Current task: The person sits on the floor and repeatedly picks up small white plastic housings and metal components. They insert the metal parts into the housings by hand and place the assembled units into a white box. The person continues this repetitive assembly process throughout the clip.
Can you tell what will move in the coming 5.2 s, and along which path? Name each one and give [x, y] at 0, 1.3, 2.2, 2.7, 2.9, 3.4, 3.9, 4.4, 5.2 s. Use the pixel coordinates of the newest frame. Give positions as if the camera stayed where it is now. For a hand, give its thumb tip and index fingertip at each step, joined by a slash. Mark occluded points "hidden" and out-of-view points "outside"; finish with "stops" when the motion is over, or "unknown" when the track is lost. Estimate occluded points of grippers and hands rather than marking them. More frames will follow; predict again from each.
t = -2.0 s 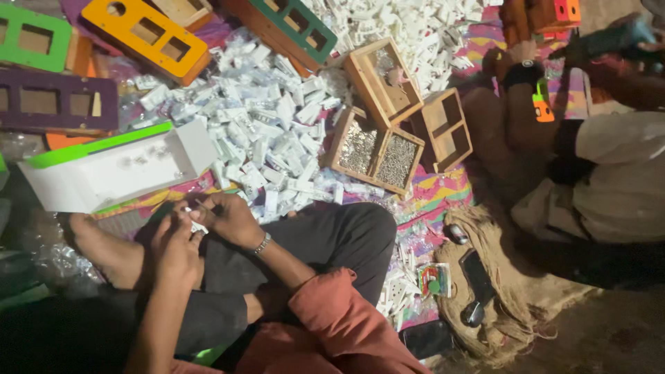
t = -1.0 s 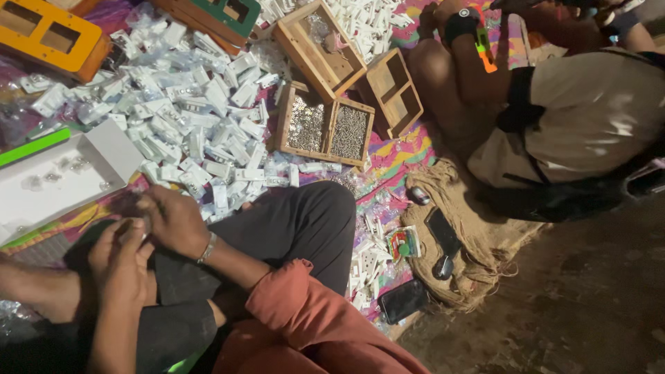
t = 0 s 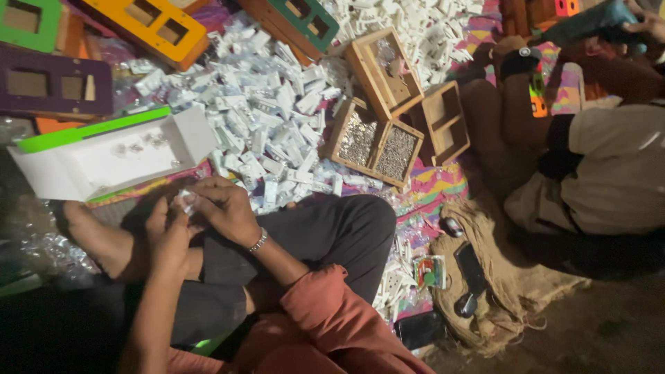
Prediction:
white plastic switch housing: [187, 201] [207, 196] [212, 201] [203, 205] [201, 202] [187, 204] [184, 208] [160, 211] [189, 208]
small screwdriver: hidden hidden hidden hidden hidden hidden hidden [201, 209] [227, 185]
left hand: [181, 200]/[186, 194] [214, 201]/[210, 180] [213, 196]/[204, 177] [204, 195]/[199, 179] [200, 195]/[197, 182] [200, 192]/[201, 186] [197, 194]/[199, 193] [138, 184]/[144, 169] [142, 199]/[187, 179]
right hand: [195, 201]/[190, 190] [217, 173]/[216, 188] [230, 168]/[228, 185] [215, 181]/[218, 198] [213, 184]/[217, 195] [216, 180]/[219, 192] [250, 161]/[245, 171] [208, 216]/[213, 207] [187, 226]/[189, 191]

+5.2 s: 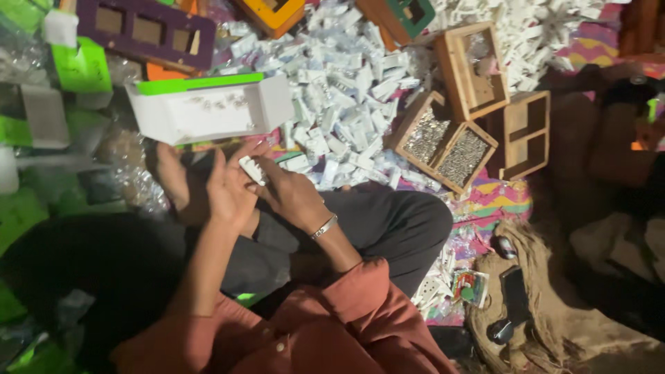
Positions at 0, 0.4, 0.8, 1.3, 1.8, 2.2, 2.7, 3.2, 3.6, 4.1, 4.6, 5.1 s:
white plastic switch housing: [253, 170] [448, 54] hidden hidden hidden hidden hidden hidden hidden hidden hidden hidden
white plastic switch housing: hidden hidden [289, 166] [283, 155] [279, 152] [280, 155] [279, 151] [278, 157] [279, 159] [281, 161] [283, 158] [276, 160]
small screwdriver: [288, 157] [288, 157] [311, 165] [298, 163] [291, 156] [293, 156] [298, 156] [294, 163] [292, 163] [299, 146] [304, 141] [295, 146]
left hand: [213, 154]/[253, 144] [287, 176]/[280, 150] [286, 182]/[279, 169] [284, 165]/[277, 136] [283, 162]/[278, 143] [285, 167]/[284, 150] [282, 166]/[281, 149] [282, 168]/[281, 151] [284, 173]/[281, 150] [276, 156]/[284, 151] [284, 160]/[287, 147] [281, 160]/[279, 147]
right hand: [247, 187]/[255, 155] [391, 122]/[380, 119] [316, 174]/[315, 160] [307, 172]/[297, 159] [296, 168]/[294, 157] [296, 167]/[299, 158] [284, 163]/[291, 165] [287, 171]/[292, 172] [289, 170]/[295, 165] [296, 151]/[301, 152] [299, 148]/[305, 147] [284, 153]/[296, 157]

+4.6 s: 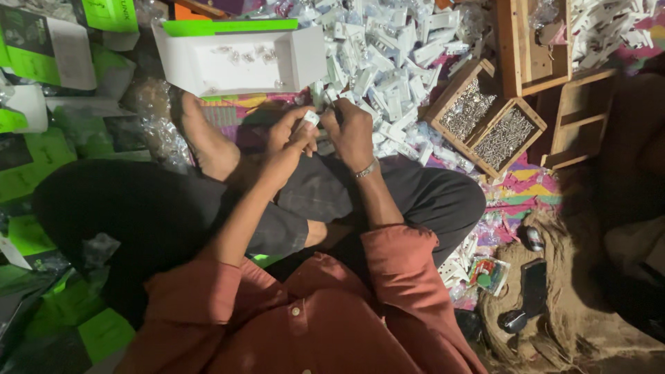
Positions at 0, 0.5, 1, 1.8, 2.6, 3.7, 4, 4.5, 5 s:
white plastic switch housing: [309, 122] [302, 124] [316, 138] [318, 131] [275, 104] [317, 170] [340, 155] hidden hidden
white plastic switch housing: hidden hidden hidden hidden hidden hidden hidden [312, 138] [287, 114]
small screwdriver: [332, 106] [322, 110] [327, 110] [335, 111] [313, 113] [314, 157] [339, 137] [324, 128] [309, 118]
left hand: [309, 124]/[313, 111] [307, 124]/[306, 110] [309, 134]/[314, 129] [311, 133]/[320, 118] [271, 103]/[280, 103] [261, 94]/[237, 60] [269, 104]/[266, 92] [308, 150]/[305, 136] [272, 99]/[294, 102]
right hand: [326, 113]/[332, 113] [311, 117]/[323, 122] [360, 100]/[360, 94] [324, 108]/[322, 124] [305, 125]/[308, 117] [313, 166]/[326, 168] [339, 148]/[349, 157] [377, 93]/[376, 80] [313, 131]/[309, 114]

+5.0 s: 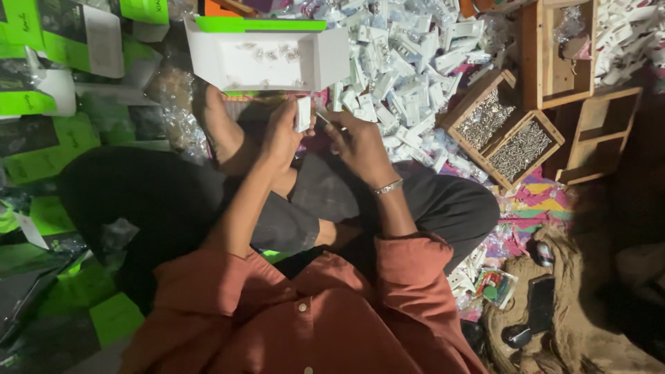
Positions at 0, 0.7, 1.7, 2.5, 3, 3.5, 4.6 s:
white plastic switch housing: [303, 113] [278, 102] [296, 125] [300, 126] [306, 120] [309, 111] [314, 122]
small screwdriver: [325, 118] hidden [308, 124] [317, 126] [313, 125] [331, 110] [344, 108]
left hand: [289, 97]/[311, 102] [266, 90]/[289, 94] [283, 99]/[302, 112] [282, 104]/[305, 118] [297, 106]/[302, 115] [315, 115]/[312, 108] [314, 117]/[314, 111]
right hand: [329, 131]/[326, 115] [314, 152]/[306, 143] [312, 134]/[315, 131] [305, 132]/[311, 136] [306, 131]/[318, 134] [322, 119]/[328, 123] [334, 103]/[330, 116]

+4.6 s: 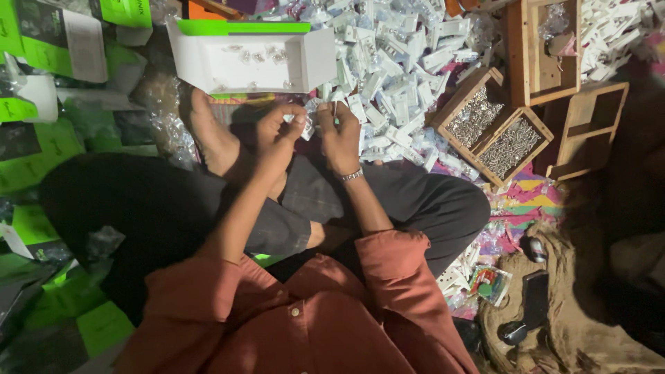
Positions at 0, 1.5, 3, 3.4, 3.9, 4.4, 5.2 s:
white plastic switch housing: [304, 124] [291, 110] [311, 117] [301, 110] [322, 114] hidden hidden
small screwdriver: [335, 109] [324, 110] hidden [326, 126] [350, 124] [325, 120] [322, 122]
left hand: [305, 119]/[305, 113] [297, 117]/[282, 98] [308, 119]/[306, 88] [297, 111]/[299, 86] [287, 108]/[290, 94] [314, 140]/[312, 111] [313, 132]/[311, 117]
right hand: [324, 104]/[321, 117] [311, 113]/[317, 122] [345, 100]/[344, 100] [300, 129]/[305, 104] [324, 132]/[334, 114] [468, 93]/[486, 79] [340, 128]/[356, 125]

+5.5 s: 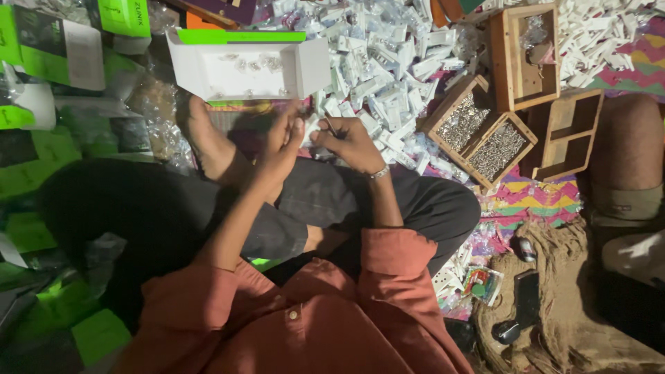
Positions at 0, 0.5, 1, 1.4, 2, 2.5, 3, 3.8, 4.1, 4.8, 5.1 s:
white plastic switch housing: [309, 130] [292, 119] [284, 122] [291, 124] [280, 119] [276, 124] [275, 124] [290, 118] [296, 115] [290, 115] [290, 117]
small screwdriver: [330, 128] [323, 117] [314, 131] [309, 122] [302, 121] [298, 121] [301, 120] [305, 118] [310, 109] [317, 113] [315, 119]
left hand: [304, 126]/[304, 108] [293, 125]/[293, 111] [287, 120]/[284, 113] [294, 127]/[295, 112] [279, 127]/[278, 112] [276, 124]/[275, 108] [285, 124]/[282, 117] [292, 129]/[288, 110] [292, 127]/[290, 100] [287, 120]/[283, 103] [288, 121]/[286, 105]
right hand: [316, 136]/[316, 138] [313, 120]/[312, 113] [308, 135]/[306, 130] [309, 131]/[304, 122] [292, 134]/[297, 118] [283, 127]/[287, 121] [283, 129]/[286, 125] [295, 130]/[301, 130] [301, 124]/[303, 129] [301, 120]/[299, 119] [291, 123]/[295, 115]

